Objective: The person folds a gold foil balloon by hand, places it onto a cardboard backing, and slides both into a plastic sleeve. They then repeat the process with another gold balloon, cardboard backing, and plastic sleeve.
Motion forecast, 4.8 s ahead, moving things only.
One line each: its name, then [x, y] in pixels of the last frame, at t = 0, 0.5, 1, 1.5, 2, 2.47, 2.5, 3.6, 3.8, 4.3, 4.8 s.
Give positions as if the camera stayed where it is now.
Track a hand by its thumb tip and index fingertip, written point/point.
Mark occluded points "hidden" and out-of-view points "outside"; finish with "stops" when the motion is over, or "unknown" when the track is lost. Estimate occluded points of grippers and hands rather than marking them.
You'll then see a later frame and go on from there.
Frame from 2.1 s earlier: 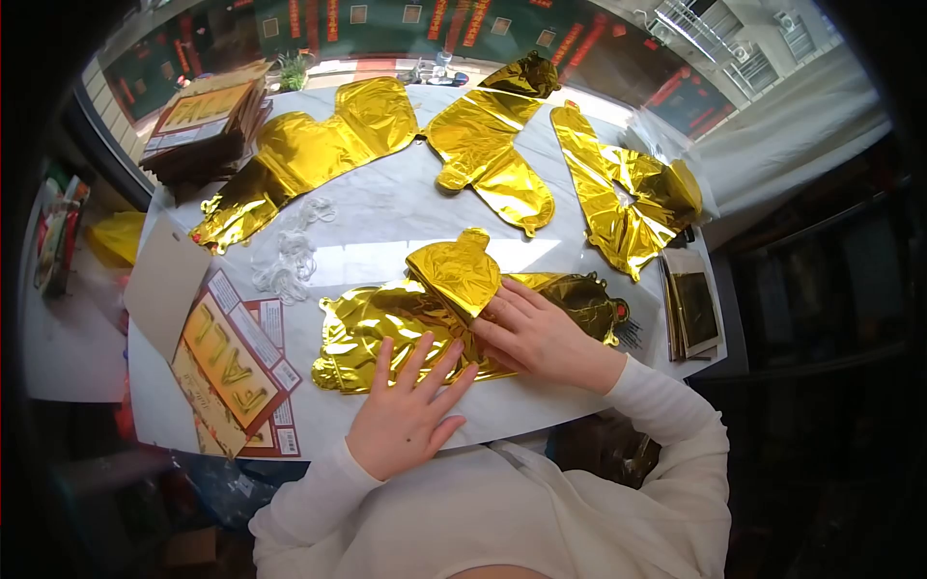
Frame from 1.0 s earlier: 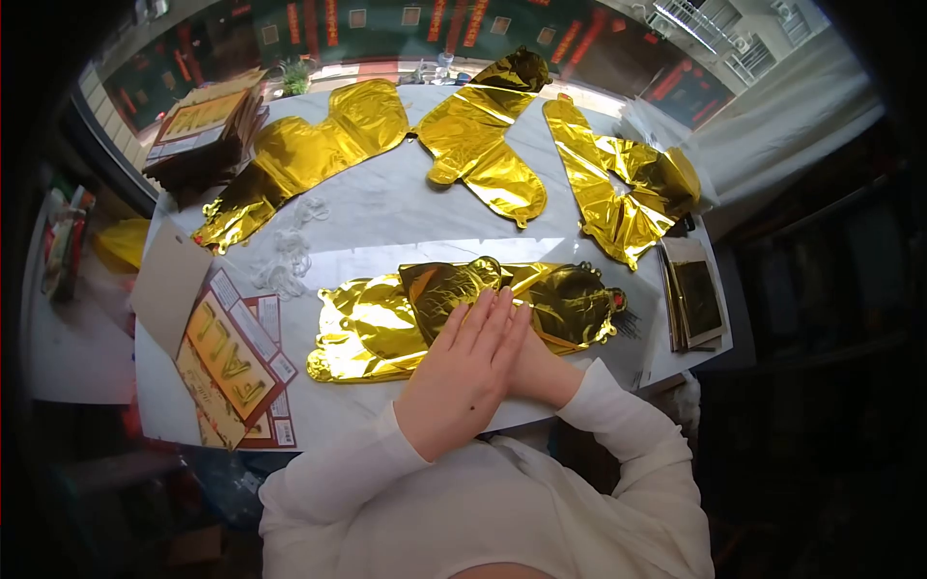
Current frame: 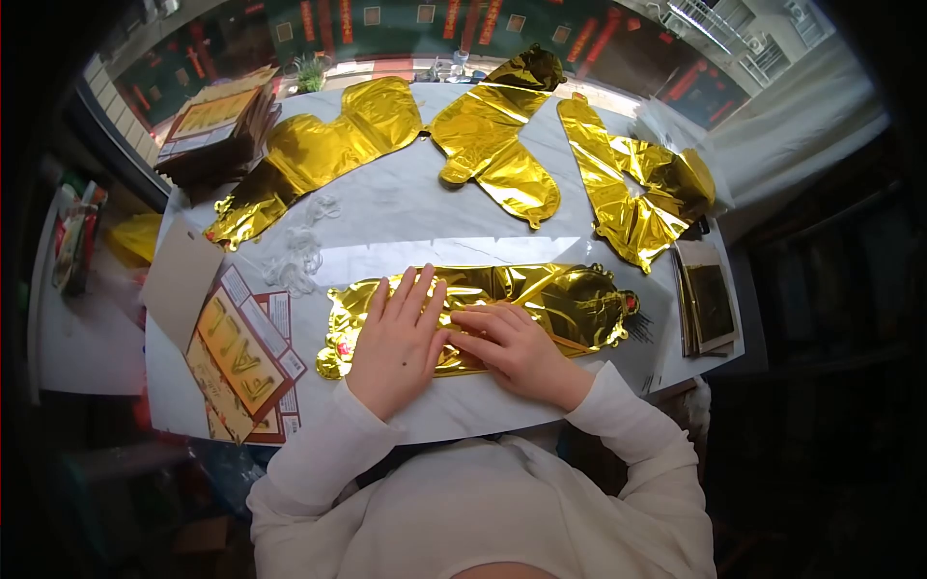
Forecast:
long folded gold foil balloon bundle: [475, 304] [481, 315] [483, 316] [489, 314] [490, 315] [475, 315] [474, 315] [472, 312] [474, 311] [484, 318] [488, 316]
left hand: [443, 333]/[439, 284] [444, 332]/[445, 282] [445, 338]/[444, 281] [452, 338]/[445, 278] [453, 337]/[445, 280] [393, 333]/[394, 269] [388, 333]/[391, 271] [437, 328]/[450, 275] [443, 328]/[452, 276] stops
right hand: [471, 354]/[451, 337] [580, 275]/[573, 256] [575, 279]/[568, 270] [592, 270]/[580, 259] [554, 293]/[542, 272] [540, 308]/[537, 277] [540, 309]/[537, 277] [478, 367]/[462, 316] [479, 367]/[462, 315] [512, 330]/[518, 278] [542, 319]/[558, 264]

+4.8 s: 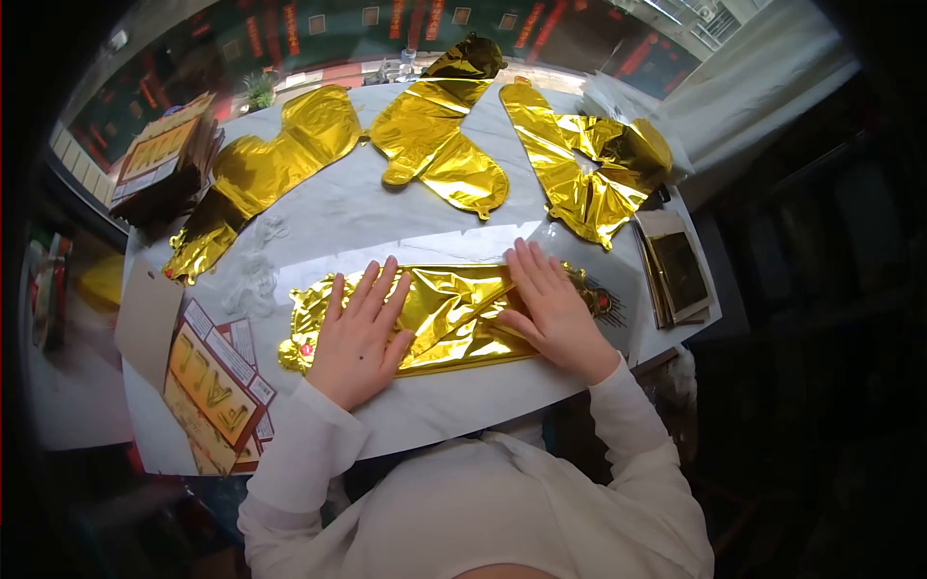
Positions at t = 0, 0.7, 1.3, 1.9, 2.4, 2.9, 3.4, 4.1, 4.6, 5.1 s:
long folded gold foil balloon bundle: [446, 316] [452, 316] [435, 318] [428, 319] [423, 322] [428, 322] [425, 320] [440, 311] [404, 342] [404, 342]
printed FALL cardboard backing: [214, 386] [214, 386] [214, 386] [214, 386] [214, 386] [214, 386] [214, 386] [214, 386] [238, 422] [345, 348]
left hand: [404, 333]/[405, 275] [406, 335]/[405, 276] [353, 312]/[347, 255] [340, 340]/[322, 282] [376, 348]/[379, 298] [404, 335]/[402, 279] [403, 337]/[402, 279] [367, 372]/[353, 306] [268, 494]/[262, 476] [331, 491]/[330, 486]
right hand: [502, 311]/[512, 252] [503, 311]/[520, 248] [480, 328]/[491, 261] [485, 324]/[495, 258] [435, 350]/[418, 291] [431, 347]/[419, 287] [413, 345]/[416, 275] [521, 298]/[545, 245] [383, 455]/[352, 409] [429, 398]/[435, 299]

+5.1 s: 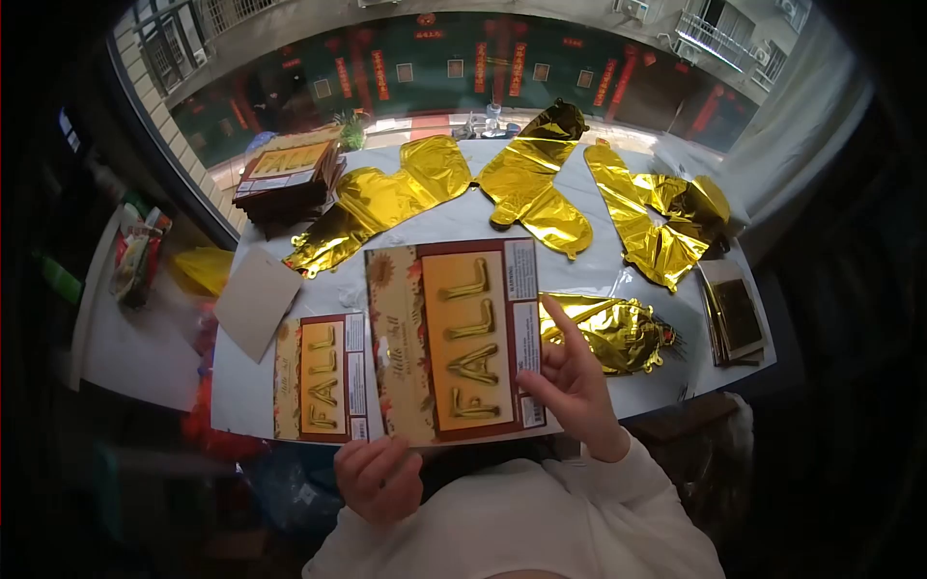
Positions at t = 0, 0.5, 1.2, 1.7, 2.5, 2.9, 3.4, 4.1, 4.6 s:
long folded gold foil balloon bundle: [601, 333] [487, 330] [499, 331] [498, 329] [565, 335] [584, 336] [591, 332] stops
printed FALL cardboard backing: [455, 340] [565, 334] [573, 336] [573, 316] [573, 286] [569, 340] [569, 342] [571, 346] [595, 402]
left hand: [415, 458]/[419, 448] [394, 342]/[384, 337] [398, 346]/[379, 349] [398, 340]/[385, 345] [662, 334]/[656, 325] [518, 330]/[516, 290] [549, 345]/[534, 295] [553, 348]/[549, 294] [553, 346]/[550, 294]
right hand: [522, 379]/[535, 304] [612, 352]/[626, 308] [594, 366]/[588, 334] unknown

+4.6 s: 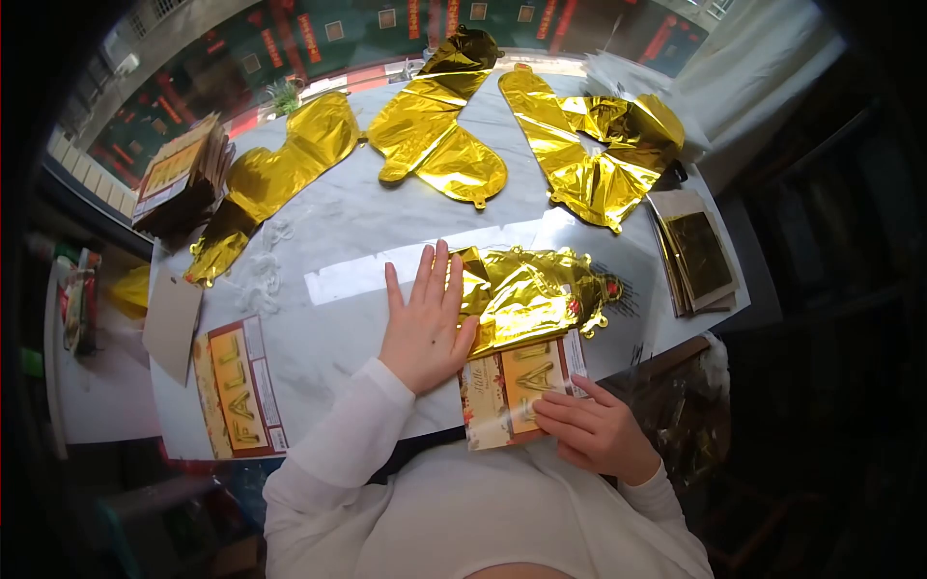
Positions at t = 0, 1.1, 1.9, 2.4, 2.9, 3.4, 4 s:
long folded gold foil balloon bundle: [521, 295] [502, 300] [488, 299] [485, 284] [474, 291] [479, 280] [482, 277]
printed FALL cardboard backing: [521, 384] [583, 253] stops
left hand: [467, 318]/[453, 257] [468, 319]/[474, 267] [468, 319]/[456, 252] [469, 319]/[460, 278] [467, 319]/[457, 291] [470, 319]/[460, 264] [470, 321]/[459, 264]
right hand: [562, 435]/[542, 412] [538, 340]/[527, 313] [483, 302]/[475, 269] [483, 303]/[487, 298] [477, 303]/[481, 293] [473, 303]/[474, 291] [472, 300]/[474, 289]

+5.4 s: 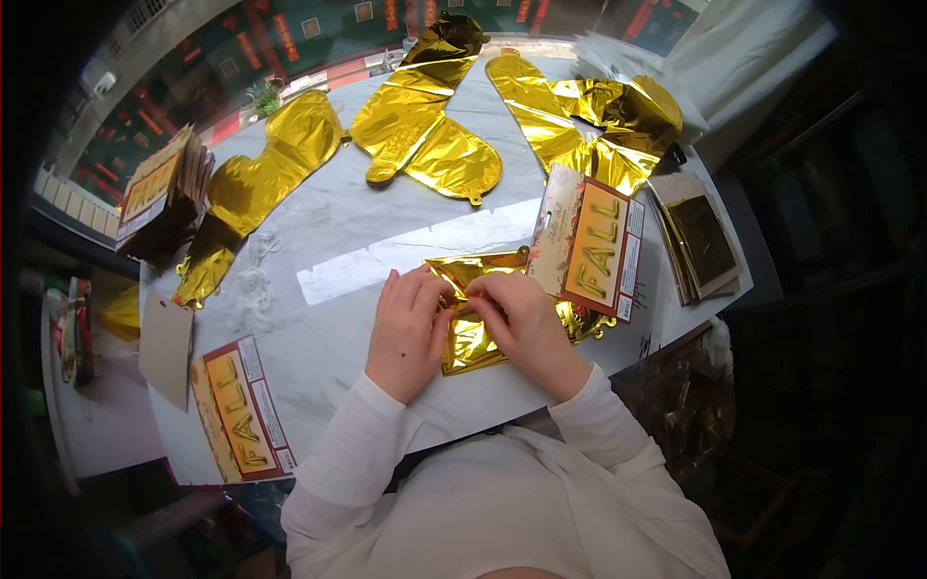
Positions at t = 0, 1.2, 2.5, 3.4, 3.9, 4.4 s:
long folded gold foil balloon bundle: [472, 316] [483, 289] [491, 300] [568, 294] [593, 283] [593, 284]
printed FALL cardboard backing: [587, 243] [587, 243] [587, 243] [478, 304] [496, 305] [510, 310]
left hand: [444, 312]/[447, 289] [471, 353]/[467, 294] [477, 353]/[469, 293] [487, 369]/[484, 321] [485, 355]/[468, 287] [506, 341]/[521, 278]
right hand: [473, 302]/[478, 292] [479, 308]/[483, 296] [513, 316]/[504, 291] [465, 390]/[467, 357] [513, 360]/[516, 320] [519, 357]/[520, 323]

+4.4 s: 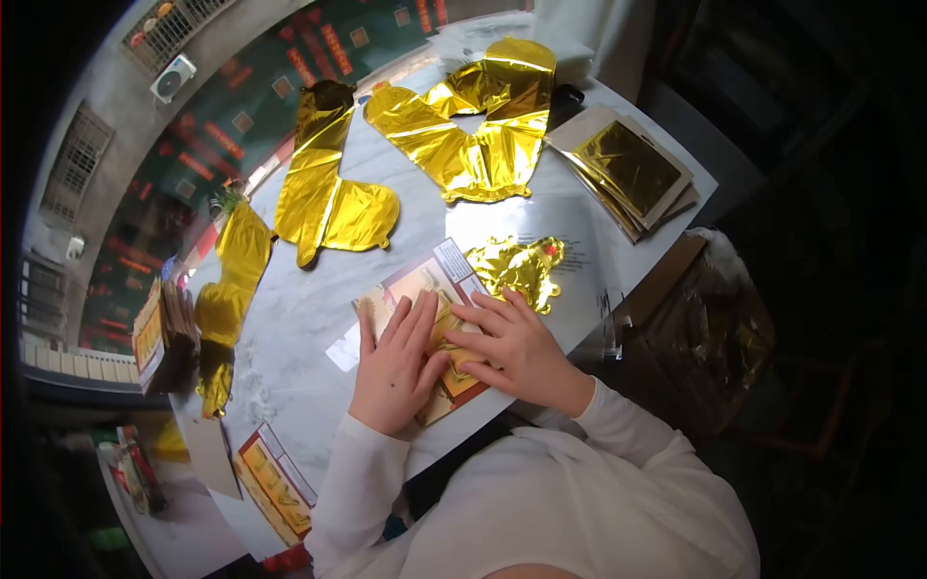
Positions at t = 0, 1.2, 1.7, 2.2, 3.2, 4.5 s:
long folded gold foil balloon bundle: [510, 271] [500, 292] [514, 281] [517, 277] [502, 285] [443, 329]
printed FALL cardboard backing: [435, 330] [425, 336] [421, 336] [418, 338] [420, 335] [414, 341]
left hand: [448, 357]/[436, 297] [463, 364]/[458, 308] [465, 364]/[453, 306] [464, 366]/[452, 309] [461, 370]/[447, 312] [466, 381]/[431, 316]
right hand: [464, 366]/[451, 336] [491, 276]/[484, 251] [470, 271]/[479, 247] [473, 270]/[485, 251] [449, 264]/[464, 271] [459, 332]/[434, 298]

